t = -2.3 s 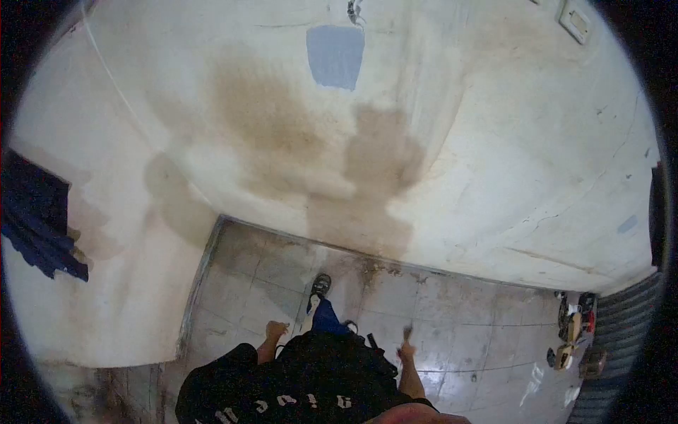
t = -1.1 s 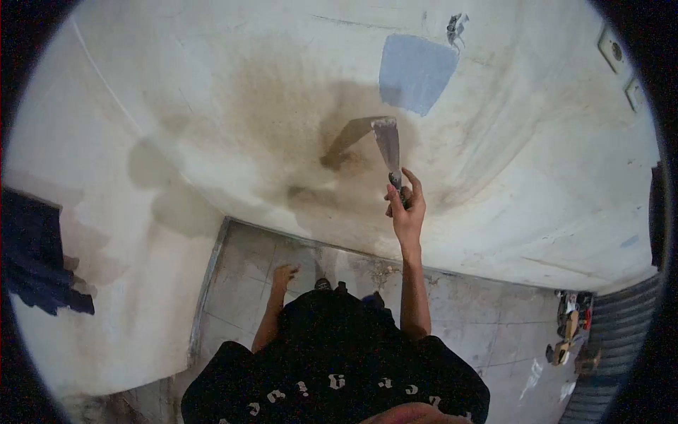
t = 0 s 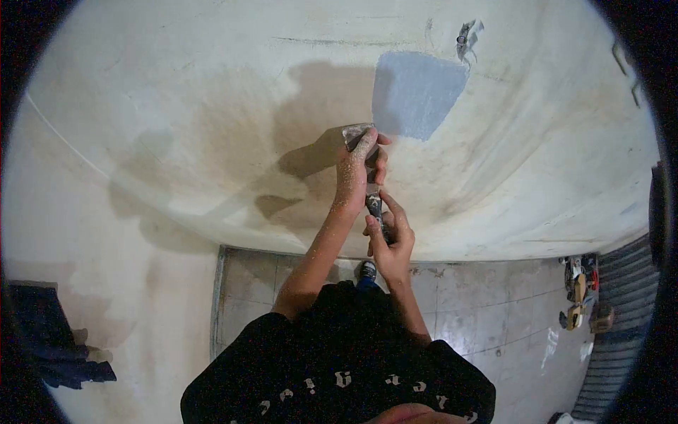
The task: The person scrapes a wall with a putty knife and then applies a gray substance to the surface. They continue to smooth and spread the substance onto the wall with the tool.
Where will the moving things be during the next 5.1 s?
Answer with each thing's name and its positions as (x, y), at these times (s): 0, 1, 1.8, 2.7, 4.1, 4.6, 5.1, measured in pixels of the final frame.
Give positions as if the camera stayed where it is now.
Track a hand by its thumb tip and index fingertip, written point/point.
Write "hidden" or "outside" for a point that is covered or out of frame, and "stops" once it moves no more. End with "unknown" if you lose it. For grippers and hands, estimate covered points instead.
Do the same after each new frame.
metal putty knife with black handle: (371, 181) (368, 187) (363, 192) (361, 179) (427, 362) (382, 274) (413, 325)
left hand: (374, 130)/(384, 146) (370, 127)/(378, 146) (368, 130)/(374, 149) (369, 109)/(375, 130) (266, 354)/(264, 351) (314, 297)/(304, 296) (297, 343)/(297, 347)
right hand: (371, 217)/(382, 193) (369, 214)/(377, 198) (363, 216)/(372, 198) (361, 204)/(371, 184) (406, 363)/(410, 366) (378, 282)/(377, 287) (404, 332)/(412, 332)

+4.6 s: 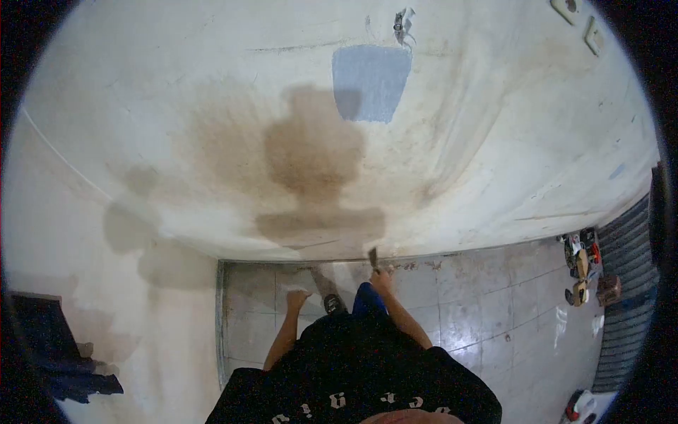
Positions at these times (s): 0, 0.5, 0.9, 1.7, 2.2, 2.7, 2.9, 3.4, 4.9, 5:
metal putty knife with black handle: (375, 264) (413, 313) (409, 296) (385, 215) (360, 175) (362, 176) (362, 177) (361, 175) (352, 170) (354, 174)
left hand: (312, 296)/(302, 296) (301, 343)/(301, 347) (354, 335)/(353, 339) (329, 274)/(339, 272) (346, 131)/(362, 135) (349, 128)/(362, 140) stops
right hand: (372, 272)/(372, 277) (405, 322)/(413, 321) (431, 377)/(434, 379) (387, 242)/(388, 225) (364, 201)/(369, 178) (365, 200)/(369, 181) (365, 203)/(369, 184) (364, 199)/(369, 182) (353, 196)/(360, 178) (356, 200)/(362, 181)

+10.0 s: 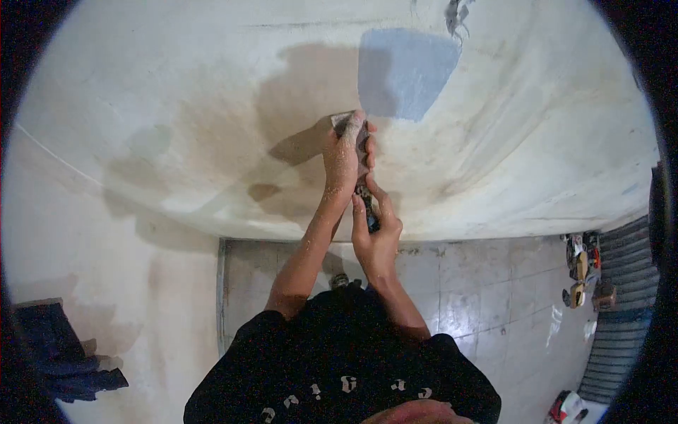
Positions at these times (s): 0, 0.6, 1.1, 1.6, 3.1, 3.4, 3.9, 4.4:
left hand: (359, 117)/(371, 136) (361, 110)/(370, 129) (356, 113)/(367, 133) (357, 111)/(369, 133) (360, 104)/(369, 125) (361, 108)/(370, 128) (360, 99)/(370, 121) (357, 99)/(369, 119)

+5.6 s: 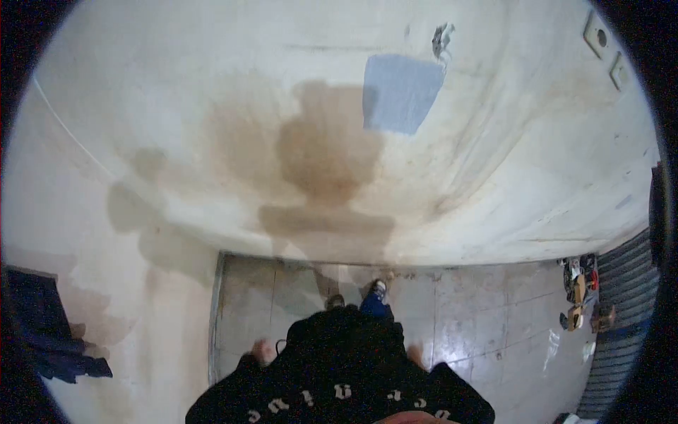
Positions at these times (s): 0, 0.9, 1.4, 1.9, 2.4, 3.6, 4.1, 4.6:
metal putty knife with black handle: hidden (363, 271) (394, 320) (416, 356) (358, 300) (363, 164) (366, 141) (395, 141)
left hand: (271, 338)/(265, 336) (324, 328)/(319, 328) (327, 402)/(325, 406) (351, 359)/(348, 359) (348, 280)/(357, 279) (360, 110)/(373, 122) (364, 81)/(379, 96) (400, 72)/(417, 92)
right hand: (404, 350)/(408, 349) (368, 288)/(369, 289) (443, 396)/(443, 395) (414, 365)/(415, 361) (365, 322)/(366, 302) (362, 196)/(370, 171) (366, 173)/(375, 146) (410, 179)/(398, 165)

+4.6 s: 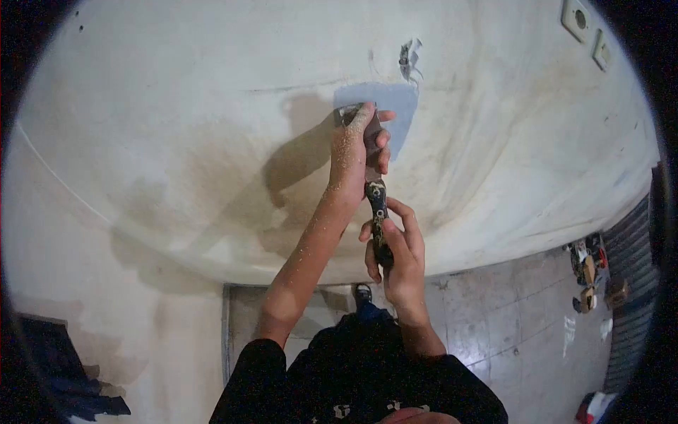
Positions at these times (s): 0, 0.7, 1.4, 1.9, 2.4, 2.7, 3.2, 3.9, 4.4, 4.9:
metal putty knife with black handle: (374, 178) (388, 215) (391, 216) (394, 217) (395, 210) (398, 207) (400, 209) (416, 183) (415, 188) (422, 182)
left hand: (372, 106)/(392, 122) (397, 167)/(406, 184) (399, 168)/(406, 187) (400, 166)/(407, 185) (405, 157)/(407, 177) (406, 152)/(409, 175) (409, 151)/(412, 172) (419, 129)/(426, 149) (419, 122)/(426, 141) (423, 122)/(429, 140)
right hand: (392, 216)/(381, 201) (393, 235)/(379, 242) (396, 235)/(383, 245) (399, 232)/(386, 244) (396, 224)/(386, 235) (399, 224)/(390, 237) (404, 223)/(395, 237) (417, 203)/(409, 223) (422, 199)/(411, 217) (426, 199)/(414, 217)

